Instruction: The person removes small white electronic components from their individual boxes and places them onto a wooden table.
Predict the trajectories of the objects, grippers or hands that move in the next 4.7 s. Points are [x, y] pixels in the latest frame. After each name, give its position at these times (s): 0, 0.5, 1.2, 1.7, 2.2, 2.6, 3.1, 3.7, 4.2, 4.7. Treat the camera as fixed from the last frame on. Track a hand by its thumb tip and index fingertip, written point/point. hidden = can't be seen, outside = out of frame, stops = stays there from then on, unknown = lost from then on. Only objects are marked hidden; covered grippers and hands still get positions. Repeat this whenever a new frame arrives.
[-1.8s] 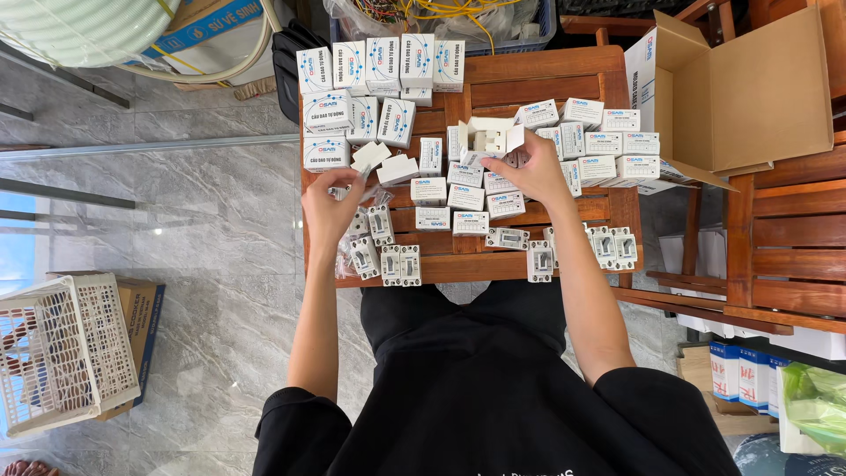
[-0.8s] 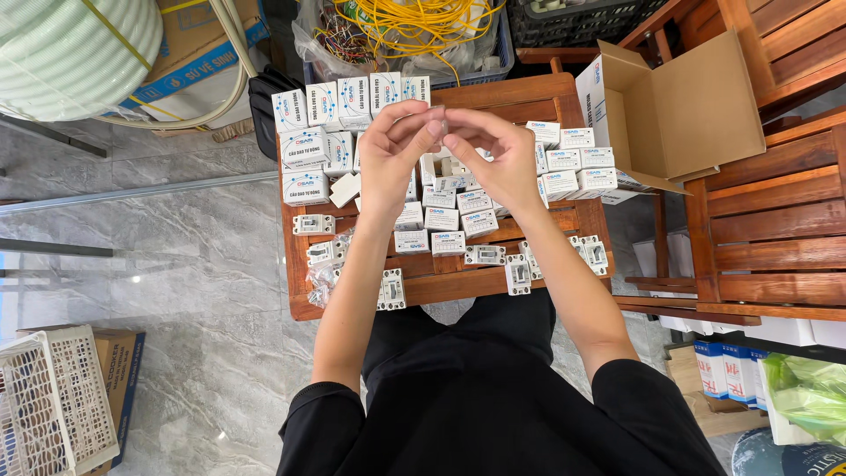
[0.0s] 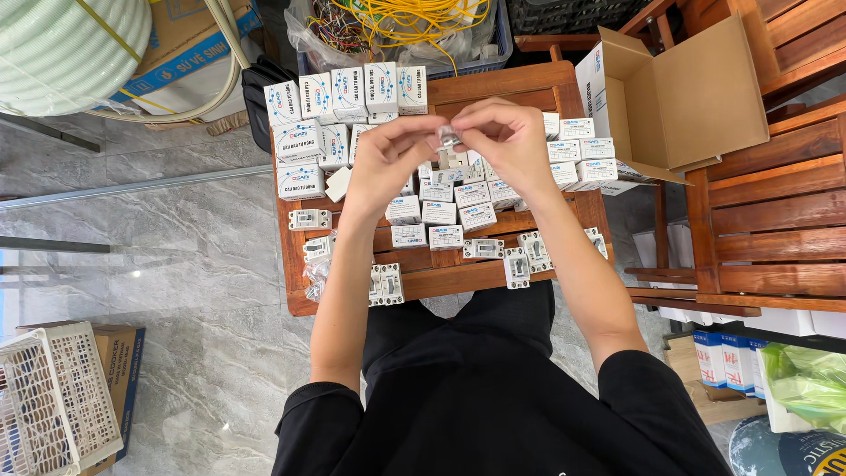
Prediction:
small white cardboard box: [449, 159] [449, 159] [442, 150] [448, 153] [449, 153] [447, 158] [445, 155] [449, 158] [450, 141] [465, 127]
left hand: [438, 137]/[443, 124] [436, 145]/[432, 131] [440, 177]/[429, 134] [439, 174]/[428, 157] [439, 175]/[439, 158] [442, 174]/[427, 152] [440, 174]/[438, 140] [437, 173]/[447, 159] [437, 173]/[429, 138] [435, 187]/[425, 156]
right hand: [457, 133]/[452, 126] [459, 140]/[455, 129] [439, 157]/[446, 165] [459, 146]/[456, 136] [468, 157]/[459, 142] [461, 152]/[461, 142] [460, 158]/[458, 147] [468, 164]/[464, 163] [458, 146]/[452, 138] [477, 126]/[467, 111]

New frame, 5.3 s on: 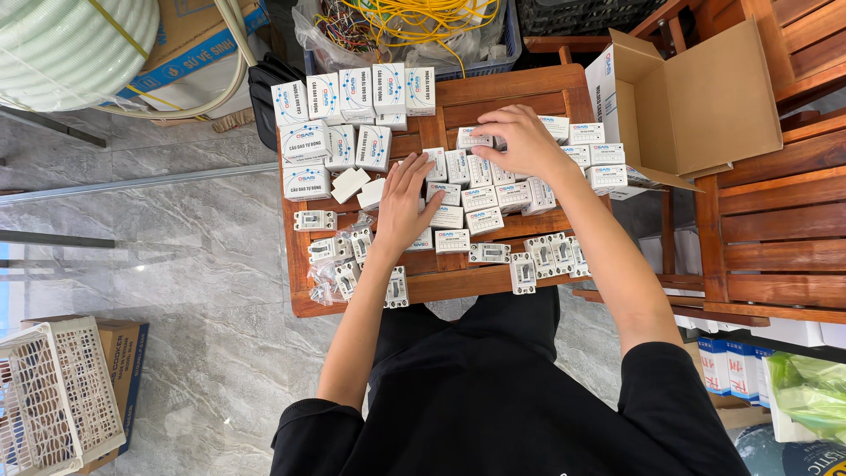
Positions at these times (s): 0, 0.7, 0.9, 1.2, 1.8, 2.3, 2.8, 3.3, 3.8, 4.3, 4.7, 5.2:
small white cardboard box: [420, 89] [424, 86] [427, 88] [436, 81] [463, 123] [460, 172] [465, 190] [461, 190] [455, 184] [426, 154] stops
left hand: [442, 191]/[434, 163] [426, 109]/[429, 78] [419, 94]/[442, 53] [443, 110]/[434, 54] [444, 127]/[441, 103] [429, 177]/[432, 146] [433, 197]/[435, 161] [432, 199]/[435, 158] [417, 155]/[420, 122] [431, 134]/[419, 93] [453, 163]/[410, 99] [441, 166]/[420, 95]
right hand: [475, 152]/[473, 139] [478, 148]/[472, 134] [488, 140]/[483, 122] [507, 125]/[504, 103] [453, 151]/[460, 86] [456, 152]/[441, 151] [454, 152]/[461, 180] [451, 154]/[457, 189] [460, 150]/[448, 185] [448, 145]/[430, 130] [435, 151]/[445, 125] [438, 154]/[449, 120]

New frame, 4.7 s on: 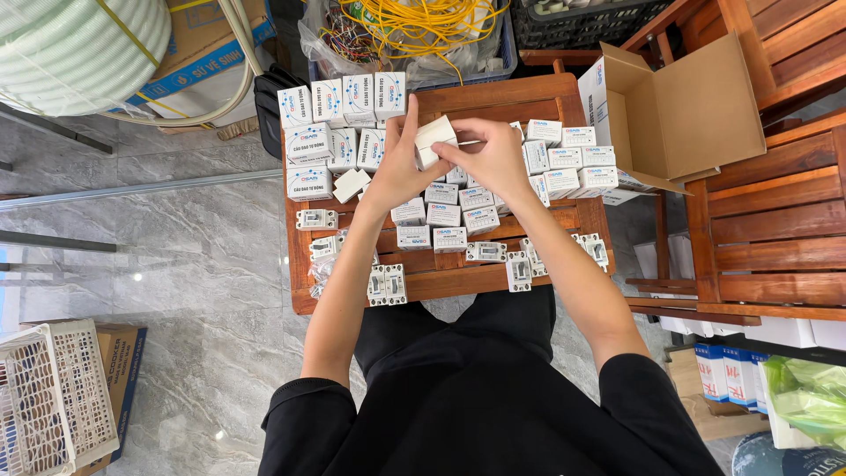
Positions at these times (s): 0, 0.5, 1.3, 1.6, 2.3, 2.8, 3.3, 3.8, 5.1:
small white cardboard box: [435, 141] [433, 139] [437, 138] [434, 129] [424, 125] [427, 119] stops
small white circuit breaker: [485, 251] [485, 251] [485, 251] [485, 251] [485, 251] [484, 252] [478, 250] [440, 135] [422, 130]
left hand: [452, 160]/[411, 100] [440, 163]/[421, 95] [419, 165]/[419, 118] [410, 156]/[422, 114] [423, 152]/[413, 138] [415, 154]/[416, 131] [403, 143]/[404, 132] [434, 145]/[418, 113] [402, 135]/[428, 115]
right hand: [435, 147]/[444, 124] [438, 151]/[448, 119] [466, 130]/[464, 104] [460, 124]/[458, 124] [468, 132]/[467, 124] [488, 267]/[493, 247] [487, 260]/[484, 235] [445, 157]/[452, 113] [424, 157]/[437, 130]

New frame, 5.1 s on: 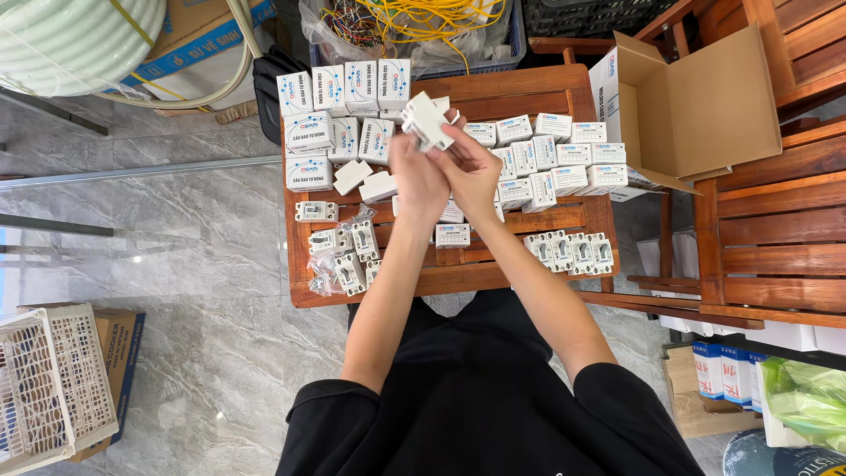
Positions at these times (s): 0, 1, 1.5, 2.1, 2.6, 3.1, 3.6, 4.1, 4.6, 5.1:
small white cardboard box: [443, 108] [437, 120] [435, 106] [448, 130] [456, 135] [457, 133] [453, 134] [448, 139] stops
small white circuit breaker: [428, 122] [473, 104] [479, 92] [470, 148] [465, 145] [463, 140] [459, 140] [455, 143] stops
left hand: [407, 128]/[435, 107] [430, 132]/[425, 110] [427, 131]/[422, 95] [443, 161]/[427, 118] [448, 163]/[435, 118] [453, 162]/[439, 115] [444, 154]/[430, 112] [353, 185]/[354, 179] [361, 216]/[356, 211] [359, 199]/[360, 190]
right hand: [429, 151]/[444, 122] [488, 113]/[476, 98] [501, 106]/[492, 94] [484, 151]/[487, 137] [461, 150]/[480, 128] [461, 145]/[464, 135] [451, 155]/[464, 122] [446, 167]/[460, 146] stops

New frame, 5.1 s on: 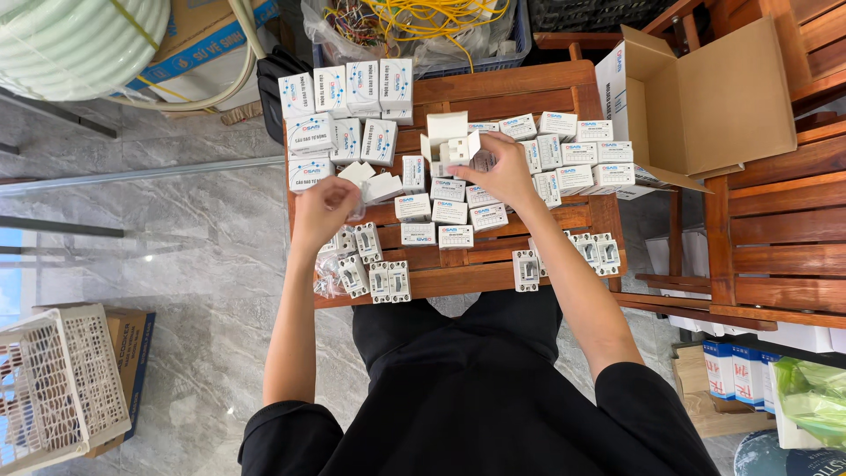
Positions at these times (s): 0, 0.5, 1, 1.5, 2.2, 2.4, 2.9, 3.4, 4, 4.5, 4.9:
small white cardboard box: [449, 144] [440, 133] [440, 133] [440, 133] [440, 133] [440, 133] [440, 133] [439, 137] [431, 133] stops
small clear bag of screws: [354, 209] [409, 139] [418, 147] [417, 168] [427, 171] [425, 175] [438, 166] [440, 140] hidden hidden hidden
small clear bag of screws: hidden [398, 125] [391, 130] hidden hidden hidden hidden [348, 205] stops
left hand: [360, 200]/[361, 191] [405, 137]/[399, 129] [391, 133]/[382, 129] [381, 172]/[381, 166] [418, 166]/[419, 154] [419, 167]/[418, 161] [435, 174]/[430, 163] [443, 171]/[426, 123] stops
right hand: [450, 167]/[465, 145] [462, 119]/[470, 84] [423, 141]/[426, 105] [422, 157]/[420, 140] [438, 163]/[432, 153] [437, 174]/[431, 163] [444, 173]/[441, 155] [444, 135]/[441, 132] [432, 141]/[437, 144] [434, 147]/[439, 150] [438, 151]/[437, 151]

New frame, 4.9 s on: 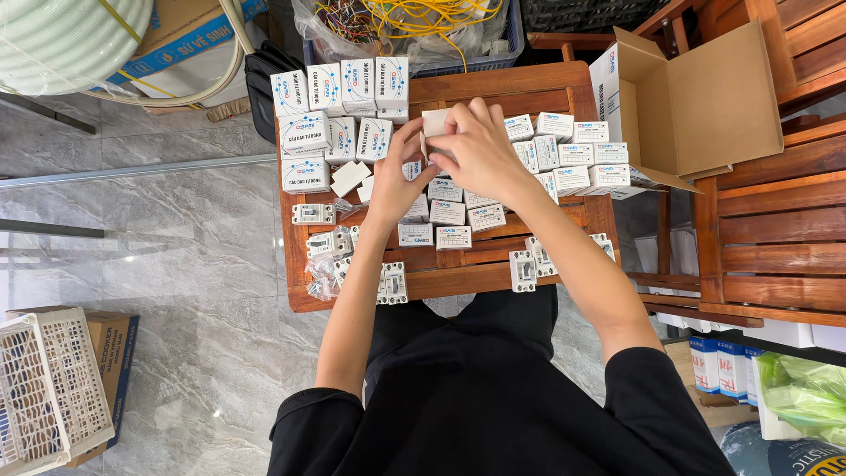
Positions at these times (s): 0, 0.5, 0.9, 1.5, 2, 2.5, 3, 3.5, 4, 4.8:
small white cardboard box: [438, 134] [442, 134] [448, 137] [448, 139] [447, 148] [448, 148] [447, 149] [449, 150] [502, 73] [502, 111]
left hand: [439, 171]/[421, 123] [436, 169]/[418, 132] [441, 164]/[435, 141] [442, 166]/[441, 146] [441, 166]/[418, 153] [442, 167]/[446, 150] [443, 169]/[445, 150] [439, 169]/[445, 160] [448, 179]/[434, 139] [446, 178]/[438, 156]
right hand: [436, 152]/[434, 152] [434, 165]/[439, 153] [474, 142]/[468, 134] [461, 117]/[457, 106] [459, 158]/[456, 142] [461, 158]/[457, 144] [461, 158]/[457, 146] [455, 170]/[454, 158] [510, 80]/[499, 45] [499, 104]/[493, 97]

